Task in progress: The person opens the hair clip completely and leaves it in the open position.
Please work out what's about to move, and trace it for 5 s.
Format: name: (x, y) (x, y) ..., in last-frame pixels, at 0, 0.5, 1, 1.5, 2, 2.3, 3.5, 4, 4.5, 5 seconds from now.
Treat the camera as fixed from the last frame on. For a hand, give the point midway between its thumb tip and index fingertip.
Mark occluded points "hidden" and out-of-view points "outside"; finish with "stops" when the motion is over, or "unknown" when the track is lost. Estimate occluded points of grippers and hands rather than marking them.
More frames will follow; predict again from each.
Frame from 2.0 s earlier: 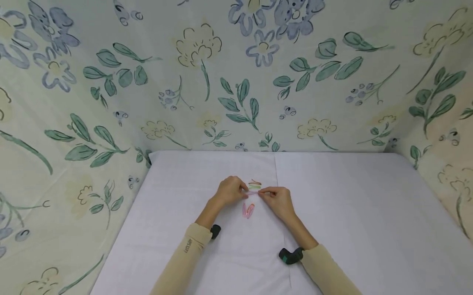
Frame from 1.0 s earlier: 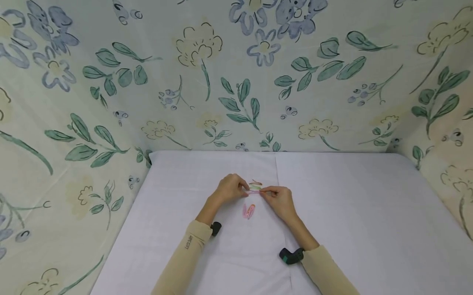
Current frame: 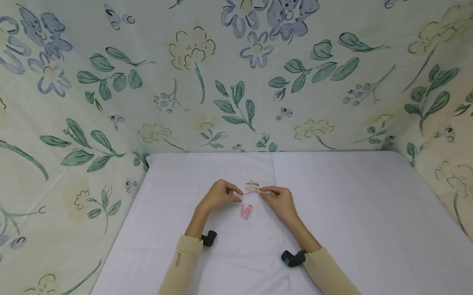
pink snap hair clip: (248, 212) (248, 212) (247, 213) (247, 215) (248, 216) (249, 214) (252, 203) stops
left hand: (246, 198) (243, 209) (247, 212) (249, 217) (247, 220) (246, 218) (251, 204) stops
right hand: (264, 193) (258, 209) (253, 212) (253, 215) (256, 215) (260, 211) (260, 204) stops

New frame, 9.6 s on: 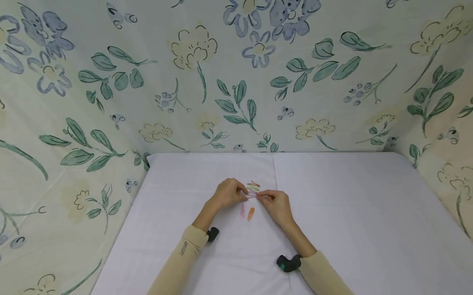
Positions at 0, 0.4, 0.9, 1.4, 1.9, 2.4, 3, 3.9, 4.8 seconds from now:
light pink snap hair clip: (242, 211) (242, 211) (242, 211) (242, 211) (243, 217) (244, 227) stops
left hand: (251, 197) (252, 197) (250, 197) (246, 207) (246, 213) (249, 221) (250, 222) (251, 222) (251, 207)
right hand: (261, 196) (261, 196) (261, 195) (259, 200) (256, 213) (256, 219) (256, 221) (260, 217) (261, 206)

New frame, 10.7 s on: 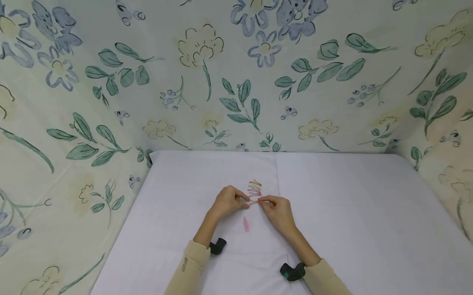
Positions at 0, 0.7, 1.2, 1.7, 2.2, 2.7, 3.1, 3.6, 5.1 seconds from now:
light pink snap hair clip: (246, 225) (246, 225) (246, 225) (246, 225) (246, 225) (246, 225) (245, 225) (245, 225) (251, 208)
left hand: (253, 204) (253, 201) (253, 201) (250, 200) (248, 216) (246, 221) (246, 221) (245, 220) (251, 206)
right hand: (263, 202) (263, 199) (263, 199) (263, 199) (261, 209) (253, 224) (252, 230) (253, 230) (259, 215)

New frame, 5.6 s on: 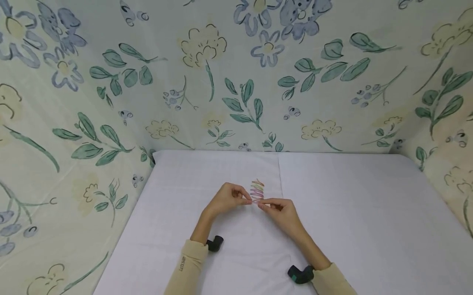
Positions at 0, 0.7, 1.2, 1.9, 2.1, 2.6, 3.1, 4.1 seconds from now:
left hand: (254, 203) (256, 207) (257, 205) (255, 207) (254, 208) (254, 210) (253, 213) (251, 212)

